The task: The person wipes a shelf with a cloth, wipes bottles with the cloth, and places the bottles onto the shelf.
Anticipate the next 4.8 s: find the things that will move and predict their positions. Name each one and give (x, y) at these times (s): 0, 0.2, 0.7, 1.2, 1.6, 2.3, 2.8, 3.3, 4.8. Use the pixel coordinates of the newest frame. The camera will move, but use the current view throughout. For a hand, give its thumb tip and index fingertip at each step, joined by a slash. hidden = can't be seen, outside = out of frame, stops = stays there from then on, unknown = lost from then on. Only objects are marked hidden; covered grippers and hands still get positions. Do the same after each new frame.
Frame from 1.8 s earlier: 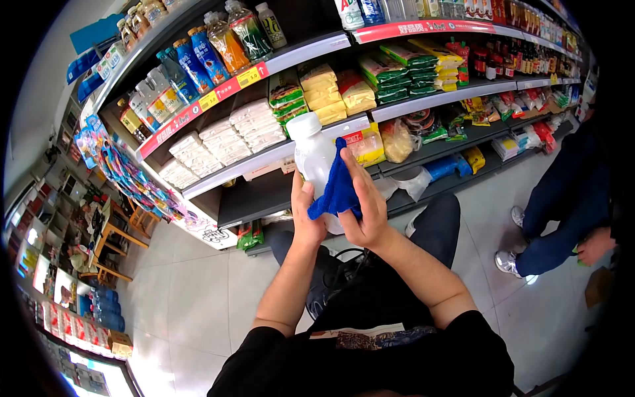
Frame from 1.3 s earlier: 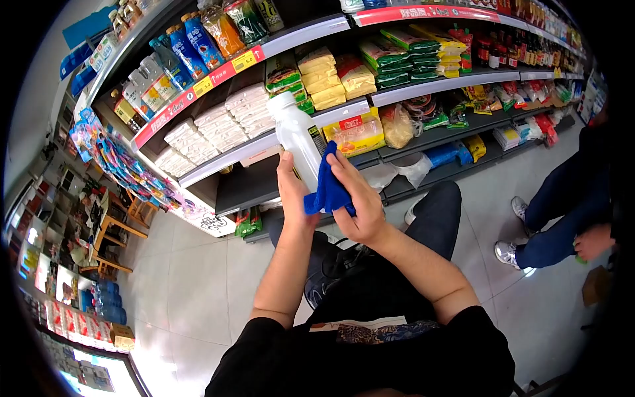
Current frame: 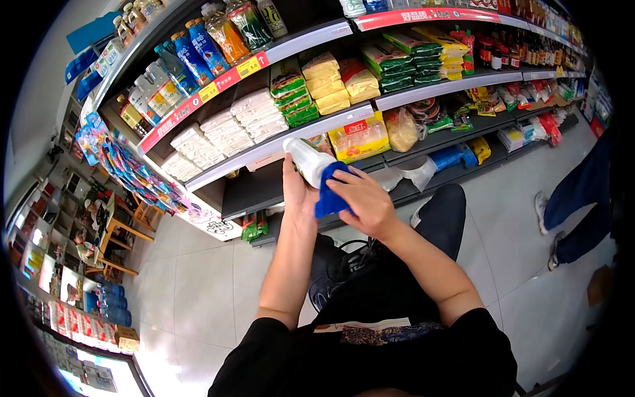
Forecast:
white drink bottle with lime-green label: (312, 163) (311, 162) (344, 177) (320, 170) (318, 201) (307, 202) (358, 208) (354, 174) (280, 7)
blue cloth: (331, 192) (368, 168) (349, 143) (367, 203) (379, 196) (319, 171) stops
left hand: (289, 152)/(310, 141) (289, 150)/(311, 142) (334, 169)/(341, 165) (305, 166)/(318, 158) (315, 199)/(316, 196) (309, 202)/(306, 199) (363, 220)/(351, 207) (359, 193)/(345, 167) (299, 43)/(284, 29)
right hand: (340, 205)/(333, 184) (369, 178)/(369, 153) (351, 148)/(346, 135) (362, 177)/(356, 184) (373, 173)/(368, 177) (312, 182)/(310, 168) (356, 214)/(356, 215) (354, 178)/(352, 171) (284, 15)/(285, 2)

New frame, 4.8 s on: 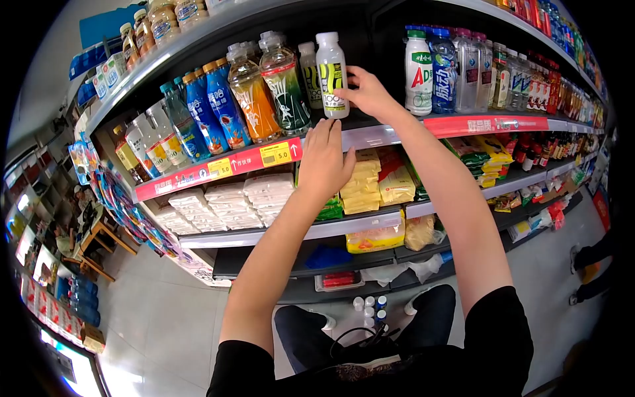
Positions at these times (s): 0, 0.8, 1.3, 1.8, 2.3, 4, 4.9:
white drink bottle with lime-green label: (332, 77) (322, 83) (315, 82) (315, 81) (315, 81) hidden hidden
left hand: (351, 148)/(336, 120) (360, 147)/(335, 125) (360, 148)/(336, 125) (361, 148)/(336, 126) (361, 148)/(336, 125) (340, 316)/(337, 313) (344, 319)/(339, 320)
right hand: (336, 92)/(339, 70) (329, 107)/(334, 97) (325, 105)/(333, 99) (323, 106)/(330, 100) (322, 106)/(329, 99) (439, 305)/(440, 302) (399, 312)/(401, 311)

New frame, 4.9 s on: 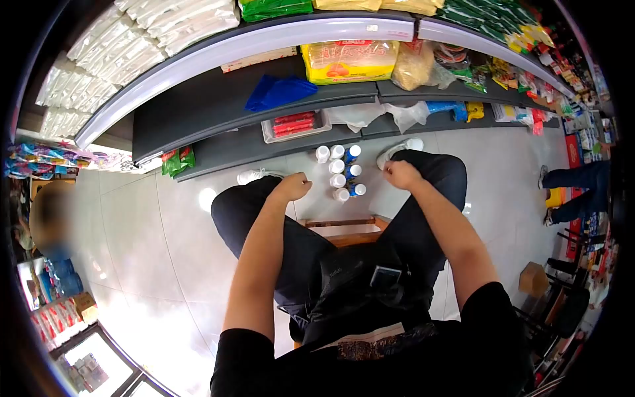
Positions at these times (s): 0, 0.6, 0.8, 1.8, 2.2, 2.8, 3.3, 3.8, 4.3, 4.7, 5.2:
blue cloth: (279, 92) (279, 92) (279, 92) (279, 92) (269, 91) (276, 91) (368, 114) (511, 200) (422, 335) (452, 330) (458, 301)
white drink bottle with lime-green label: (322, 154) (320, 145) (320, 144) (303, 135) (242, 135) (239, 134) (290, 150) (390, 282) (412, 394) outside outside
left hand: (311, 183)/(305, 184) (323, 165)/(315, 152) (325, 163)/(316, 149) (320, 156)/(299, 134) (267, 133)/(266, 129) (269, 133)/(267, 129) (307, 159)/(297, 139) (381, 278)/(372, 229) (408, 361)/(429, 312) (423, 393)/(443, 349) (442, 386)/(445, 343)
right hand: (387, 174)/(388, 172) (325, 162)/(323, 149) (324, 163)/(321, 149) (304, 123)/(314, 122) (279, 108)/(276, 89) (280, 108)/(270, 97) (388, 105)/(382, 90) (517, 332)/(541, 280) outside outside/(524, 381) (524, 380)/(530, 371)

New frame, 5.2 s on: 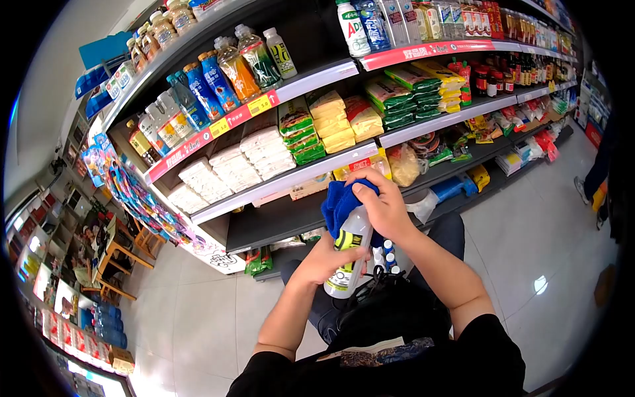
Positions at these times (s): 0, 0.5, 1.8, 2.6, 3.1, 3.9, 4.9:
blue cloth: (344, 201) (347, 197) (356, 193) (357, 185) (346, 209) (342, 202) (340, 238)
white drink bottle with lime-green label: (349, 253) (354, 233) (349, 246) (354, 235) (339, 229) (338, 232) (312, 199)
left hand: (364, 251)/(365, 236) (370, 239)/(363, 223) (365, 247)/(361, 228) (370, 240)/(357, 219) (329, 205)/(341, 197) (321, 207)/(341, 198) (294, 187)/(320, 183)
right hand: (355, 190)/(350, 185) (362, 192)/(358, 181) (377, 193)/(369, 181) (384, 181)/(372, 177) (356, 237)/(360, 207) (351, 227)/(352, 197) (351, 257)/(350, 241)

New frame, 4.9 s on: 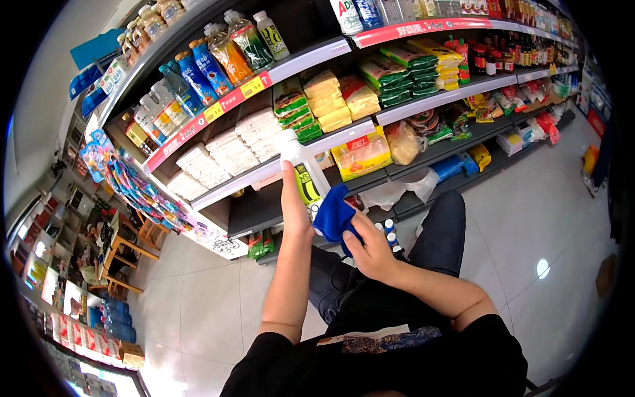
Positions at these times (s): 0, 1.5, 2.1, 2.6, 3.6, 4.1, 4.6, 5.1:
blue cloth: (334, 215) (347, 176) (352, 186) (357, 164) (334, 201) (327, 195) (334, 167) (330, 205)
white drink bottle with lime-green label: (305, 177) (329, 182) (329, 181) (341, 194) (330, 171) (326, 167) (342, 208) (324, 171)
left hand: (285, 164)/(312, 160) (309, 176)/(327, 165) (335, 184)/(313, 165) (337, 193)/(325, 168) (314, 184)/(320, 163) (311, 187)/(316, 168) (321, 190)/(330, 174) (307, 185)/(327, 178)
right hand: (346, 234)/(345, 219) (352, 191)/(347, 187) (352, 201)/(348, 190) (357, 182)/(351, 168) (339, 230)/(329, 210) (334, 223)/(324, 204) (340, 191)/(330, 176) (334, 229)/(324, 214)

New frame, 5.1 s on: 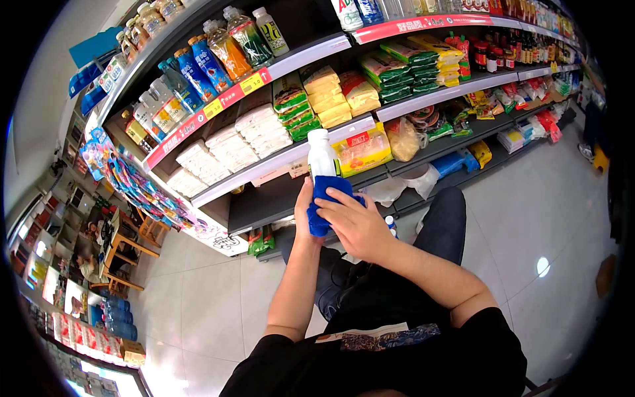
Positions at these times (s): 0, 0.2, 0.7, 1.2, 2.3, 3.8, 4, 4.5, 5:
blue cloth: (329, 200) (326, 165) (326, 216) (330, 152) (325, 172) (356, 160) (334, 171) (333, 166) (325, 206)
white drink bottle with lime-green label: (323, 167) (336, 204) (318, 175) (344, 199) (332, 202) (335, 193) (337, 203) (342, 203) (318, 169)
left hand: (306, 181)/(327, 173) (314, 186)/(328, 175) (299, 176)/(327, 174) (317, 181)/(341, 174) (314, 182)/(328, 170) (322, 186)/(338, 181) (317, 185)/(333, 176) (323, 188)/(333, 175) (304, 182)/(323, 170)
right hand: (334, 225)/(324, 210) (334, 191)/(325, 175) (335, 236)/(322, 227) (347, 162)/(337, 147) (338, 191)/(326, 176) (365, 162)/(356, 151) (351, 188)/(339, 173) (347, 185)/(336, 171) (339, 225)/(327, 209)

